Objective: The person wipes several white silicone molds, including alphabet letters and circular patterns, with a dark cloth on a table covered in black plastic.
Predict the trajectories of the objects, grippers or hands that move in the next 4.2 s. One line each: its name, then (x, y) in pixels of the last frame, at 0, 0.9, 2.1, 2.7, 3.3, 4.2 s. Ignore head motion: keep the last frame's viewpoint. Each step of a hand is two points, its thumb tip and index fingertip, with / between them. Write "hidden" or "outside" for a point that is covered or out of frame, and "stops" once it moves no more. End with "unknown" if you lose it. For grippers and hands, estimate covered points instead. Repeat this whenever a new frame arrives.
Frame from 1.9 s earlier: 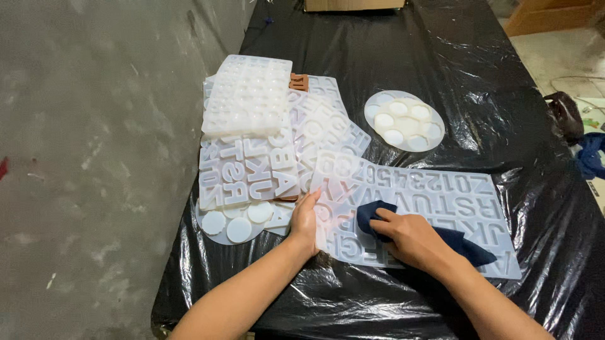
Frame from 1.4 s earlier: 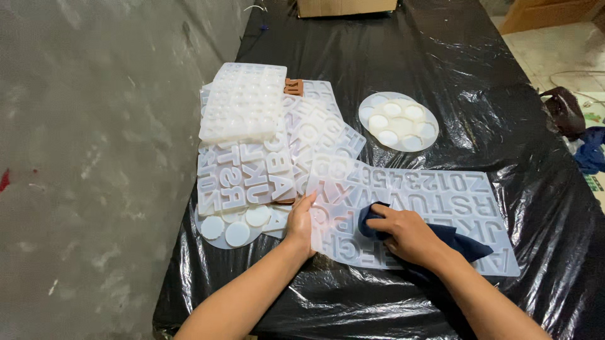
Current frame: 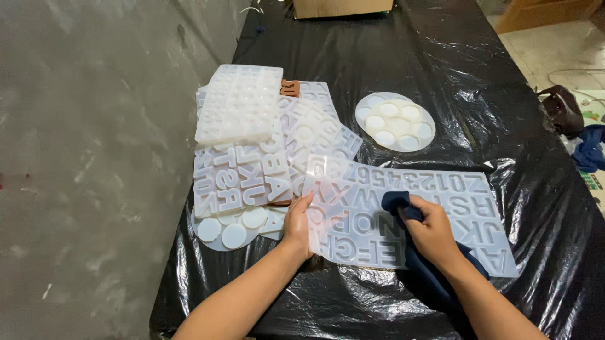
dark blue wiping cloth: (427, 253) (420, 266) (419, 267) (423, 270) (427, 261) (426, 273)
right hand: (399, 215)/(389, 206) (393, 231)/(381, 220) (388, 257)/(383, 245) (404, 234)/(391, 217) (407, 248)/(396, 242) (411, 247)/(405, 237)

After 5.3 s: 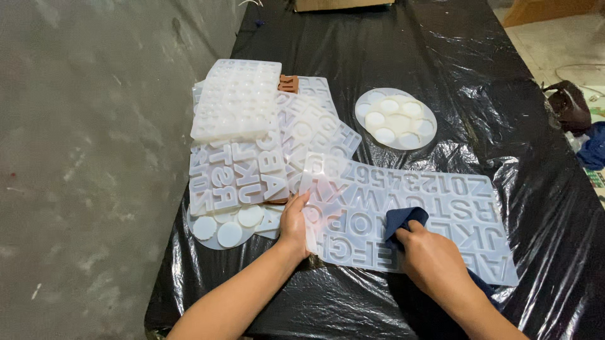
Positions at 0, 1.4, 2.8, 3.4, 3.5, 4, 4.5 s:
dark blue wiping cloth: (430, 269) (451, 272) (444, 276) (444, 276) (443, 274) (449, 281) (454, 283)
right hand: (414, 256)/(411, 253) (439, 247)/(428, 222) (423, 254)/(412, 236) (429, 241)/(420, 222) (431, 237)/(420, 219) (432, 242)/(420, 236) (441, 242)/(429, 236)

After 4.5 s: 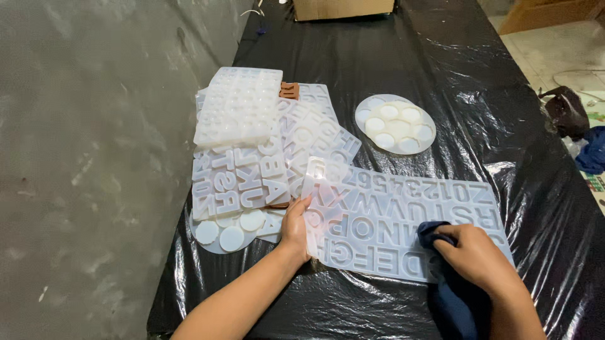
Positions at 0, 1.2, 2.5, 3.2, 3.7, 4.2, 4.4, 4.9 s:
translucent white alphabet and number silicone mold: (409, 223) (385, 217) (360, 201) stops
dark blue wiping cloth: (454, 285) (438, 281) (414, 267) (408, 267) (439, 252) (425, 258) (427, 259) (423, 262)
left hand: (310, 200)/(311, 192) (304, 192)/(309, 177) (287, 197)/(281, 172) (287, 197)/(282, 174) (286, 199)/(286, 176) (286, 199)/(278, 175) (286, 199)/(281, 176) (285, 198)/(283, 177)
right hand: (440, 244)/(428, 239) (419, 254)/(409, 235) (389, 231)/(385, 222) (392, 235)/(383, 222) (443, 208)/(434, 190) (408, 231)/(405, 217) (407, 229)/(405, 215) (391, 251)/(406, 230)

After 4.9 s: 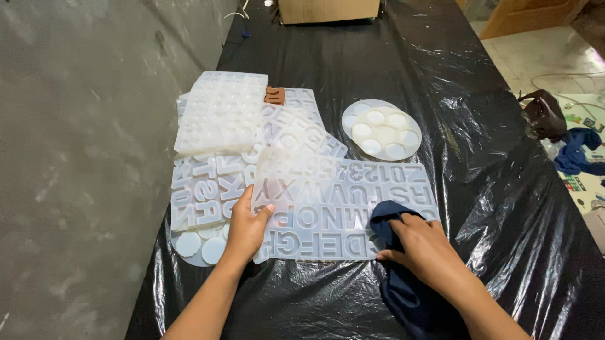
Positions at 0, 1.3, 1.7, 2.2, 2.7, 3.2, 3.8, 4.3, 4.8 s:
dark blue wiping cloth: (410, 268) (393, 259) (390, 262) (402, 272) (423, 248) (413, 254) (409, 250) (409, 253) (411, 256)
right hand: (379, 258)/(394, 236) (392, 229)/(388, 219) (387, 235)/(396, 230) (390, 229)/(393, 230) (431, 210)/(429, 201) (411, 236)/(406, 221) (405, 222)/(402, 210) (394, 236)/(423, 242) (399, 236)/(418, 236)

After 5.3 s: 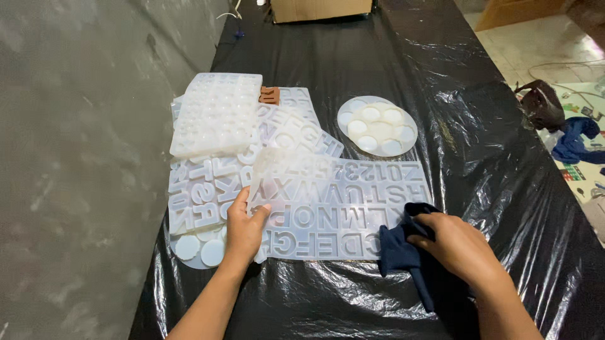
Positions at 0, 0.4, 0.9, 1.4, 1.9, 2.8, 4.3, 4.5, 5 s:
dark blue wiping cloth: (414, 251) (413, 253) (442, 252) (433, 251) (431, 250) (427, 241) (311, 244) (296, 256) (296, 259)
left hand: (268, 207)/(267, 189) (268, 206)/(267, 188) (268, 207)/(266, 189) (268, 206)/(267, 188) (267, 207)/(268, 190) (264, 202)/(265, 186) (255, 196)/(275, 193) (257, 195)/(268, 200) (258, 195)/(274, 199)
right hand: (412, 241)/(417, 228) (411, 238)/(417, 231) (451, 229)/(443, 206) (427, 240)/(423, 219) (429, 239)/(430, 232) (424, 220)/(438, 221) (302, 225)/(294, 222) (265, 242)/(272, 244) (254, 259)/(261, 254)

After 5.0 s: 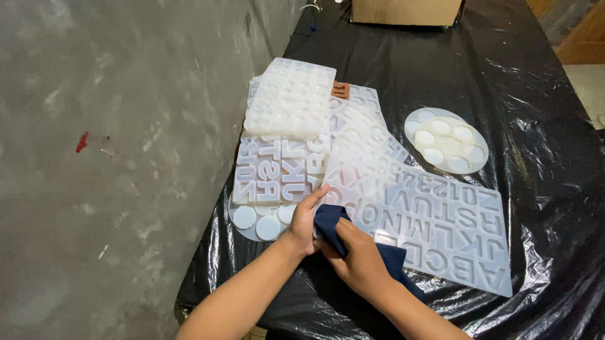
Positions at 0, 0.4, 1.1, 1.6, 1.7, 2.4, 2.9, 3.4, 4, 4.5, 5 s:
dark blue wiping cloth: (359, 253) (362, 253) (363, 254) (360, 256) (361, 256) (379, 254) (358, 255) stops
left hand: (329, 184)/(343, 191) (328, 184)/(350, 188) (329, 185)/(348, 191) (327, 185)/(347, 189) (328, 186)/(347, 191) (326, 182)/(349, 185) (329, 197)/(344, 194) (329, 197)/(342, 195) (327, 194)/(345, 195) stops
right hand: (318, 244)/(325, 241) (319, 243)/(323, 240) (323, 243)/(331, 247) (325, 247)/(323, 234) (326, 245)/(325, 239) (386, 203)/(394, 203) (343, 241)/(345, 236) (344, 244)/(348, 246) (347, 241)/(349, 238) (343, 251)/(344, 250) (349, 242)/(346, 232)

